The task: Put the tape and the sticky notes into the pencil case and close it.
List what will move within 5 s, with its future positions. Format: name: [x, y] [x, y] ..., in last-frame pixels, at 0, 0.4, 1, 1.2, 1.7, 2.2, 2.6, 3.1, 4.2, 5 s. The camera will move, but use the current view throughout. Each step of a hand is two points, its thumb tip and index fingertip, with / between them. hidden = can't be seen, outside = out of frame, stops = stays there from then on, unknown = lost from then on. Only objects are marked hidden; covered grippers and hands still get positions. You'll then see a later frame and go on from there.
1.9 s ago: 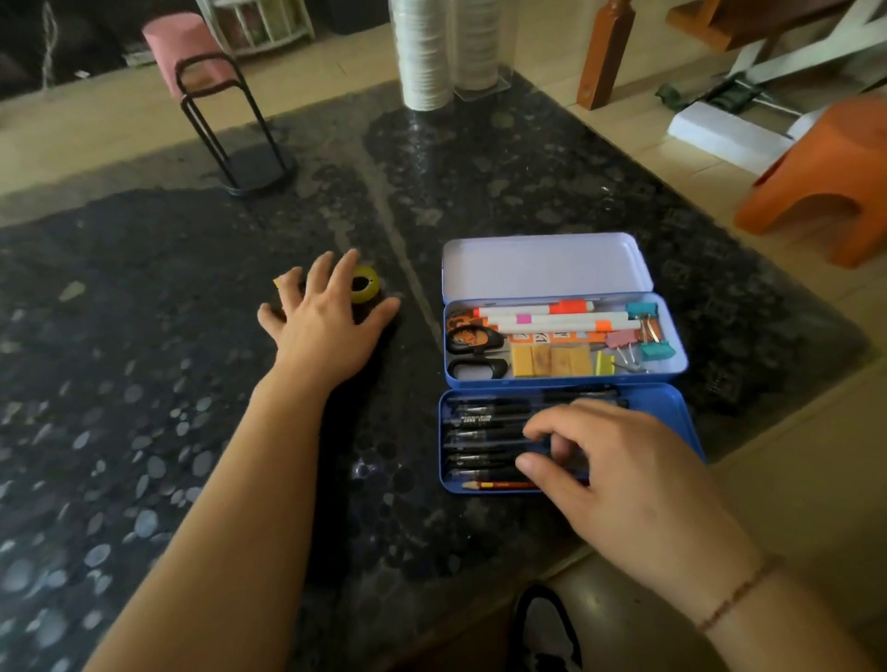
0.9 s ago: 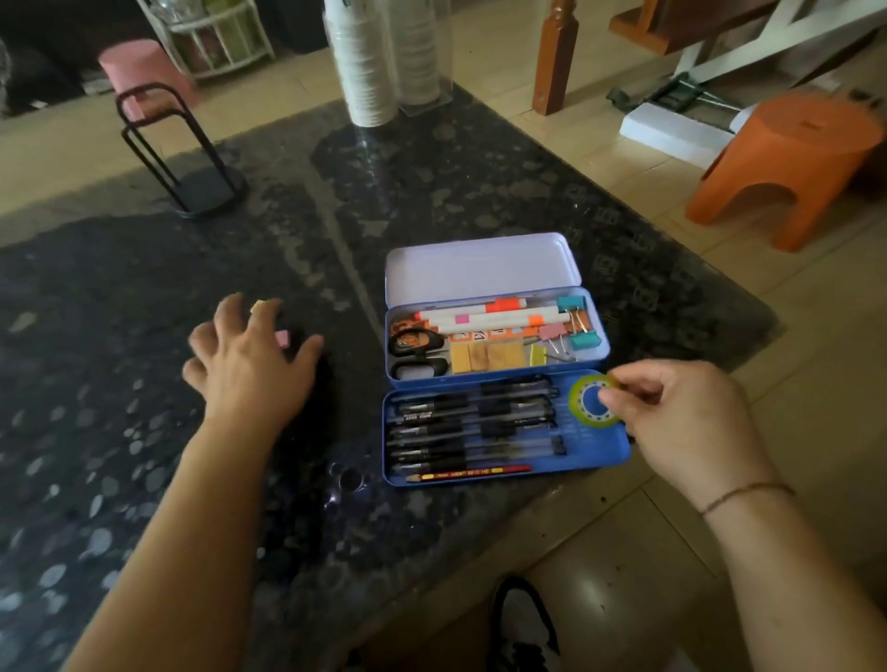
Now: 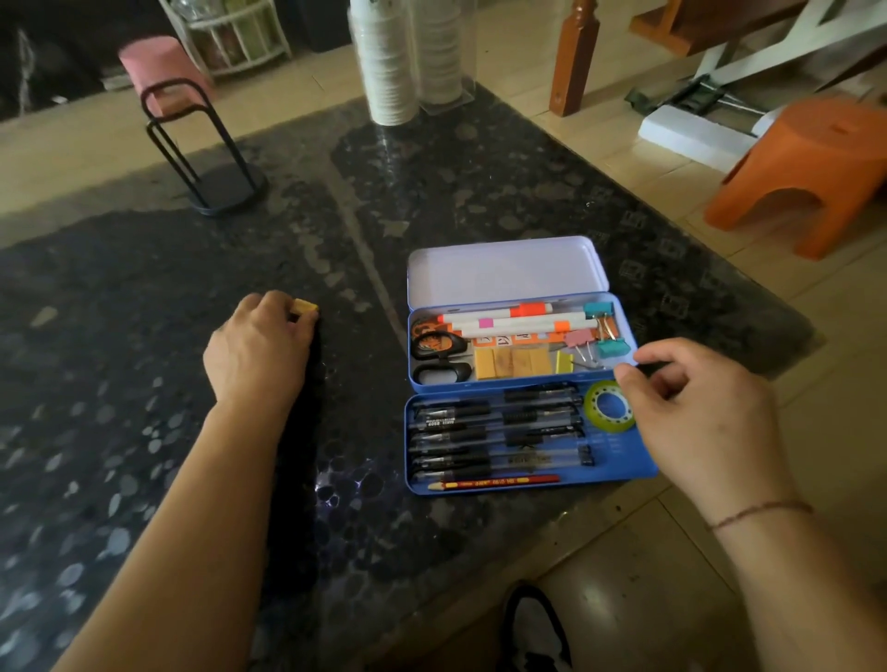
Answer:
small yellow sticky note block: [304, 309] [354, 349] [630, 430] [621, 450] [608, 445] stops
small pink sticky note block: hidden hidden [506, 403] [495, 393] [464, 366] [432, 337] [563, 373] [628, 445] [616, 465] [613, 471]
left hand: [307, 305]/[285, 306] [357, 354]/[342, 341] [541, 395]/[525, 330] [469, 378]/[453, 311] [361, 375]/[357, 328] [433, 332]/[412, 286] [504, 362]/[500, 333] [348, 394]/[360, 377] [389, 421]/[390, 387] [390, 416]/[386, 386]
right hand: [618, 367]/[629, 361] [612, 365]/[621, 363] [619, 424]/[608, 406] [604, 443]/[619, 427] [628, 379]/[650, 398] [536, 390]/[544, 348] [558, 386]/[554, 354] [595, 455]/[628, 457] [597, 457]/[628, 464] [603, 464]/[624, 466]

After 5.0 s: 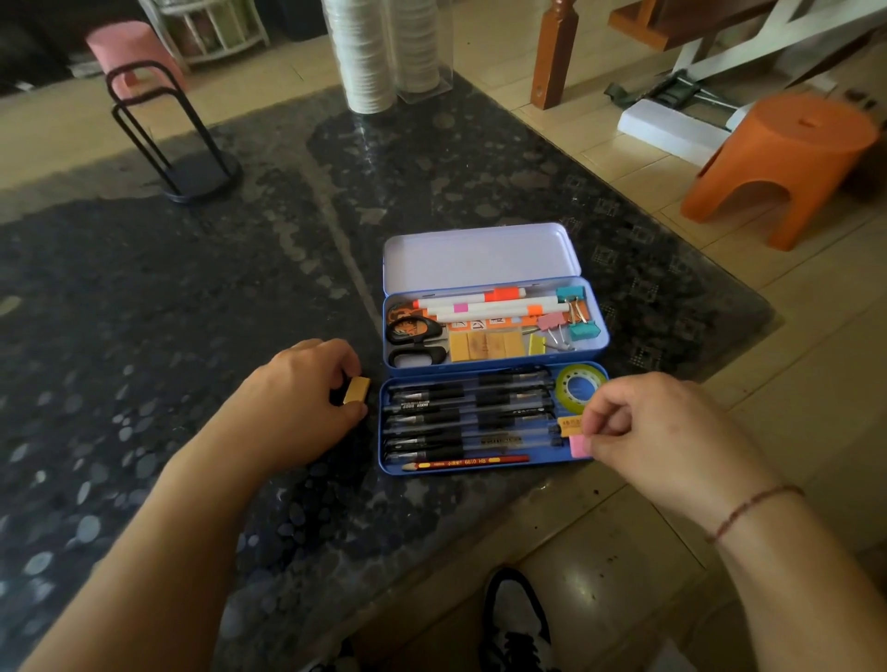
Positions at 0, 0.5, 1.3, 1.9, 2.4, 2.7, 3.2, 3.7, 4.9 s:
small yellow sticky note block: [356, 391] [355, 391] [573, 364] [611, 425] [608, 428] [594, 335] stops
blue inner tray with pens: [500, 418] [500, 418] [500, 418] [500, 418] [500, 418] [504, 417] [490, 321] stops
left hand: [365, 399]/[361, 370] [366, 398]/[362, 369] [587, 390]/[575, 325] [388, 340]/[361, 303] [395, 404]/[351, 444] [374, 426]/[361, 462] [359, 318]/[360, 339] [374, 329]/[376, 351] [373, 287]/[383, 264]
right hand: [572, 441]/[591, 442] [578, 430]/[579, 435] [589, 344]/[544, 334] [604, 423]/[607, 414] [605, 416]/[613, 415] [614, 415]/[614, 414] [604, 324]/[596, 316] [610, 316]/[604, 313] [593, 281]/[586, 253]

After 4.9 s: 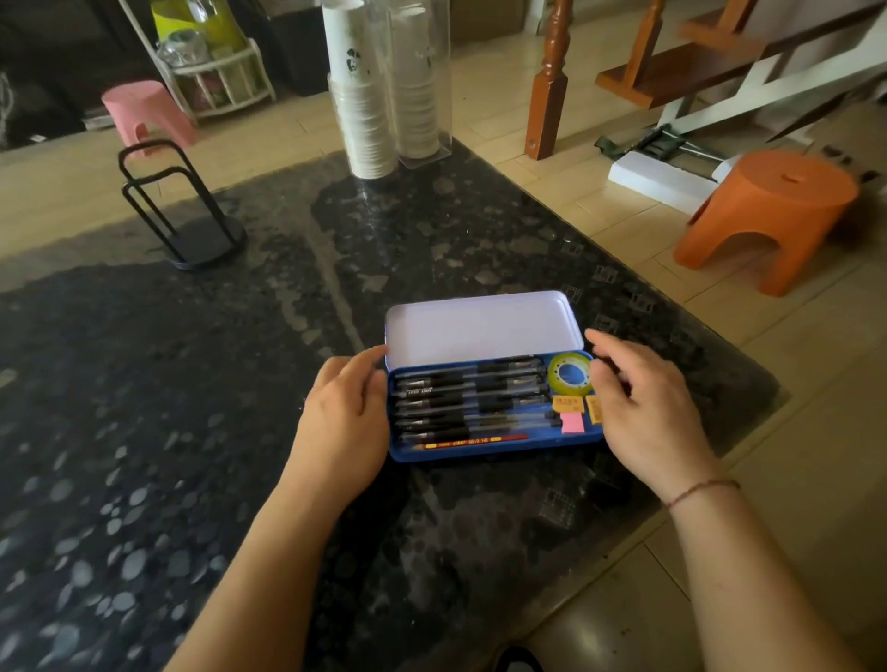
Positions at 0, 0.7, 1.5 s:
blue metal pencil case with hinged lid: [491, 369] [491, 368] [507, 395]
left hand: [376, 368]/[386, 341] [370, 328]/[377, 328] [502, 384]/[485, 335]
right hand: [598, 361]/[589, 330] [588, 303]/[586, 297] [526, 371]/[526, 337]

